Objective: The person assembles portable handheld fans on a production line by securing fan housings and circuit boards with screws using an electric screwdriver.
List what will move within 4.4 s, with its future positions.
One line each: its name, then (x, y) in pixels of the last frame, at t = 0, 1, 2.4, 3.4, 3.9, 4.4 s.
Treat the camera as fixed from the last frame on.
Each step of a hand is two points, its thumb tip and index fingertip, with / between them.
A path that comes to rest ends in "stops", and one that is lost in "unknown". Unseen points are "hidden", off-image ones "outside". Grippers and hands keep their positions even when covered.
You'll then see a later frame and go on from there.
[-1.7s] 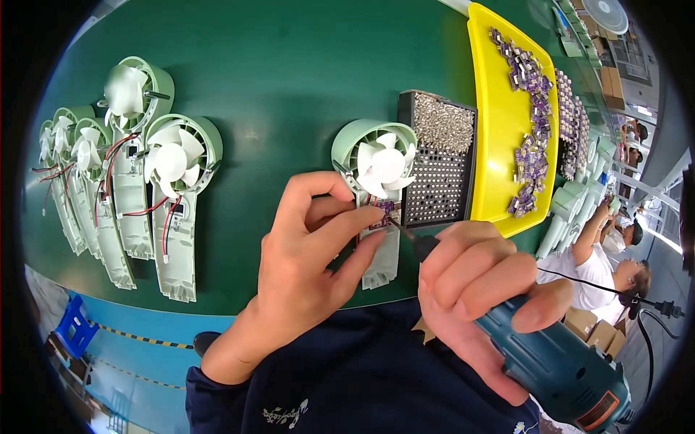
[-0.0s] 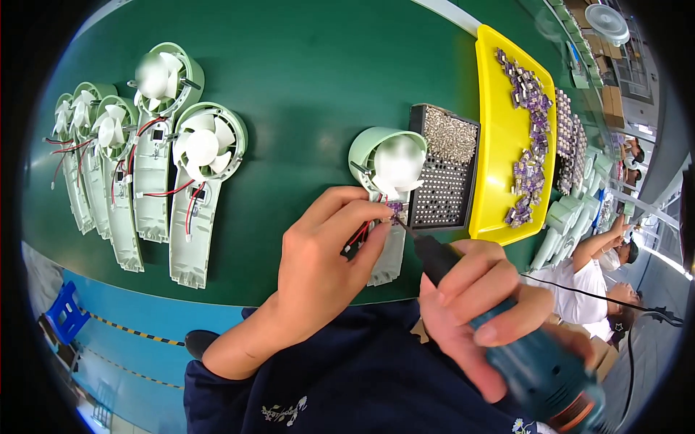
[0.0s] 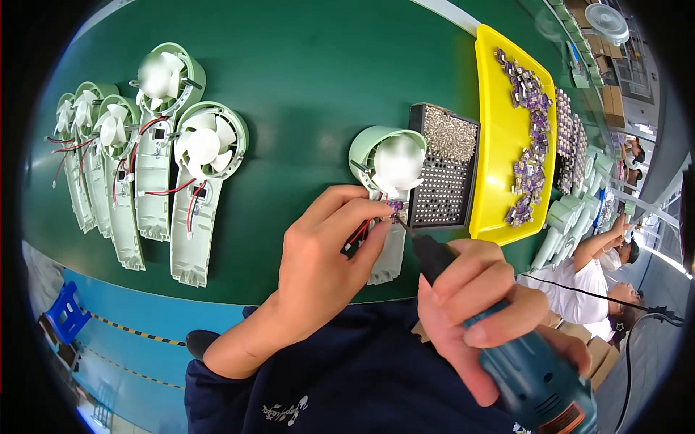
teal electric screwdriver: (513, 353) (514, 355) (461, 220) (451, 218) (469, 205) (561, 129)
mint green handheld fan housing: (389, 200) (383, 201) (391, 232) (396, 233) (412, 179) (416, 22)
left hand: (381, 224)/(384, 208) (377, 221)/(381, 200) (373, 264)/(376, 238) (376, 275)/(385, 234) (400, 202)/(403, 160) (414, 31)/(417, 13)
right hand: (481, 414)/(607, 347) (483, 391)/(567, 323) (408, 265)/(434, 195) (412, 262)/(415, 221) (433, 234)/(439, 202) (538, 148)/(555, 129)

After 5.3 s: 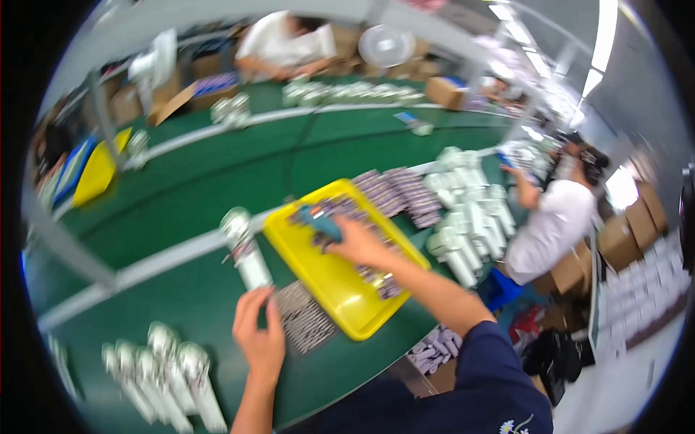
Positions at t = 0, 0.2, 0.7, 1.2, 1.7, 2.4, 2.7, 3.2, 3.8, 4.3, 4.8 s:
teal electric screwdriver: (323, 225) (310, 254) (335, 337) (345, 337) (328, 344) (337, 333) (339, 340) (334, 344) (301, 363) (302, 372) (302, 370)
mint green handheld fan housing: (201, 385) (201, 385) (201, 385) (201, 385) (208, 370) (223, 354) (227, 352) (270, 379) (274, 380) stops
small purple circuit board: hidden hidden hidden (321, 371) (314, 377) (326, 367) (328, 373) (318, 372) (293, 381) hidden hidden
left hand: (273, 302)/(270, 291) (291, 307)/(285, 291) (310, 354)/(307, 336) (227, 392)/(195, 380) (215, 376)/(197, 364) (226, 346)/(218, 355) (222, 345)/(221, 353) (266, 380)/(263, 379) (272, 383)/(267, 376) stops
right hand: (330, 249)/(332, 224) (322, 277)/(319, 244) (328, 359)/(331, 336) (325, 373)/(319, 342) (317, 380)/(310, 351) (327, 368)/(321, 340) (330, 373)/(325, 347) (325, 370)/(326, 351) (298, 384)/(295, 362) stops

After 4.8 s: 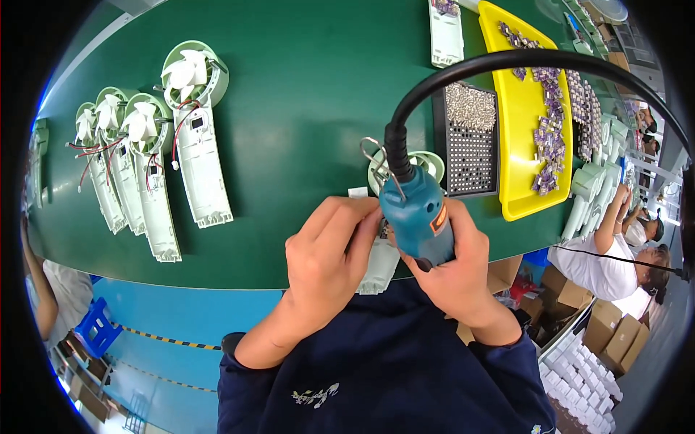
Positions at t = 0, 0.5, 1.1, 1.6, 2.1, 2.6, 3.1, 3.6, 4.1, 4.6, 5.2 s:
teal electric screwdriver: (418, 219) (410, 219) (601, 246) (586, 234) (589, 221) (600, 283) (595, 290) (585, 312) (569, 303) (558, 322) (538, 206)
mint green handheld fan housing: (389, 222) (394, 217) (393, 208) (399, 195) (401, 195) (411, 190) (408, 189) (411, 192) stops
small purple circuit board: hidden hidden (388, 222) (392, 211) (393, 210) (408, 202) (409, 199) (411, 203) (410, 204) (413, 202) (407, 201)
left hand: (369, 214)/(370, 207) (375, 230)/(378, 214) (383, 235)/(386, 210) (389, 224)/(392, 195) (390, 222)/(394, 193) (415, 256)/(432, 231) (407, 269)/(420, 258) (406, 251)/(423, 227) (398, 220)/(404, 197) (403, 218)/(406, 194) (402, 209)/(414, 183)
right hand: (391, 241)/(419, 205) (400, 243)/(424, 197) (621, 311)/(632, 208) (603, 311)/(622, 202) (608, 299)/(625, 193) (617, 342)/(642, 265) (613, 347)/(635, 265) (586, 376)/(626, 293) (553, 378)/(605, 284) (527, 391)/(574, 305) (529, 214)/(521, 182)

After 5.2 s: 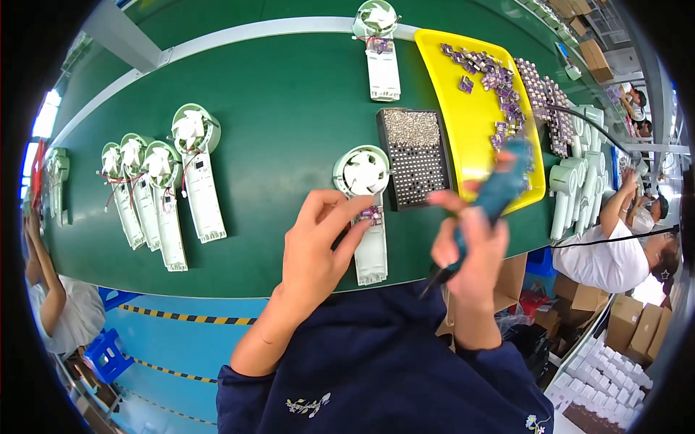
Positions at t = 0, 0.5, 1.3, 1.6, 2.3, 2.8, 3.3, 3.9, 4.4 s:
teal electric screwdriver: (491, 201) (413, 214) (411, 198) (411, 184) (519, 68) (489, 64) (496, 68) (487, 72) (514, 83)
mint green handheld fan housing: (367, 210) (362, 215) (354, 205) (357, 188) (318, 57) (328, 58) (338, 51) stops
mint green handheld fan housing: (198, 166) (198, 166) (198, 166) (198, 166) (198, 166) (198, 166) (198, 166) (200, 167) (255, 199)
small purple circuit board: (368, 216) (364, 221) (357, 214) (358, 194) (319, 58) (331, 59) (337, 48) stops
left hand: (365, 224)/(370, 200) (340, 230)/(345, 223) (333, 228)/(331, 217) (329, 205)/(328, 194) (293, 59)/(296, 55) (310, 57)/(312, 54) (246, 168)/(225, 140) (193, 175)/(187, 157) (260, 205)/(264, 195)
right hand: (480, 209)/(472, 183) (384, 242)/(391, 217) (376, 236)/(382, 210) (377, 221)/(382, 194) (495, 89)/(506, 82) (480, 85)/(500, 77) (484, 88)/(501, 79) (482, 94)/(490, 85) (490, 110)/(503, 93)

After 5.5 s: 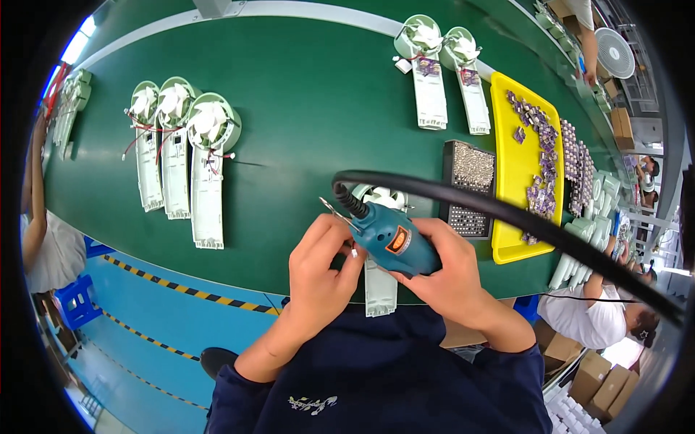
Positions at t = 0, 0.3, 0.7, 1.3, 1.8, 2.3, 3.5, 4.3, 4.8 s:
teal electric screwdriver: (396, 241) (401, 236) (396, 236) (394, 234) (388, 238) (386, 237) (413, 220) (420, 221) (409, 221)
left hand: (356, 243)/(355, 234) (362, 244)/(358, 235) (359, 244)/(357, 235) (359, 243)/(356, 234) (356, 249)/(362, 234) (366, 263)/(371, 244) (371, 267)/(372, 256) (365, 275)/(364, 266) (370, 274)/(369, 258)
right hand: (386, 268)/(404, 225) (386, 266)/(406, 221) (383, 266)/(402, 222) (381, 265)/(400, 222) (385, 261)/(400, 225) (387, 260)/(400, 224) (384, 250)/(405, 224) (378, 254)/(402, 226) (374, 254)/(397, 214)

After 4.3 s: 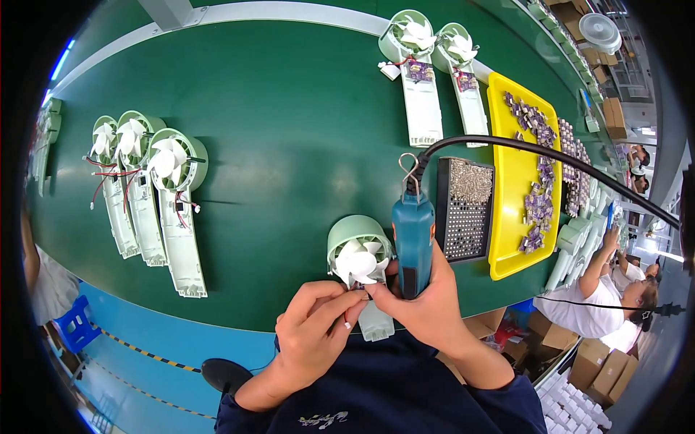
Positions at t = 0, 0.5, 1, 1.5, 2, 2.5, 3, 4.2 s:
teal electric screwdriver: (414, 244) (402, 243) (609, 301) (579, 263) (595, 295) (581, 319) (575, 331) (474, 344)
mint green handheld fan housing: (366, 280) (360, 274) (383, 249) (400, 249) (428, 244) (424, 249) (412, 241) (388, 244)
small purple circuit board: (365, 288) (375, 271) (385, 256) (403, 255) (429, 253) (422, 251) (415, 249) hidden
left hand: (358, 303)/(357, 296) (364, 302)/(361, 289) (371, 268)/(371, 260) (389, 267)/(394, 256) (436, 292)/(456, 273) (421, 304)/(428, 295) (394, 273)/(411, 237) (378, 268)/(389, 244)
right hand: (370, 283)/(394, 249) (367, 282)/(389, 235) (612, 347)/(639, 261) (579, 315)/(570, 238) (612, 329)/(608, 279) (578, 362)/(544, 308) (573, 372)/(568, 311) (459, 339)/(443, 311)

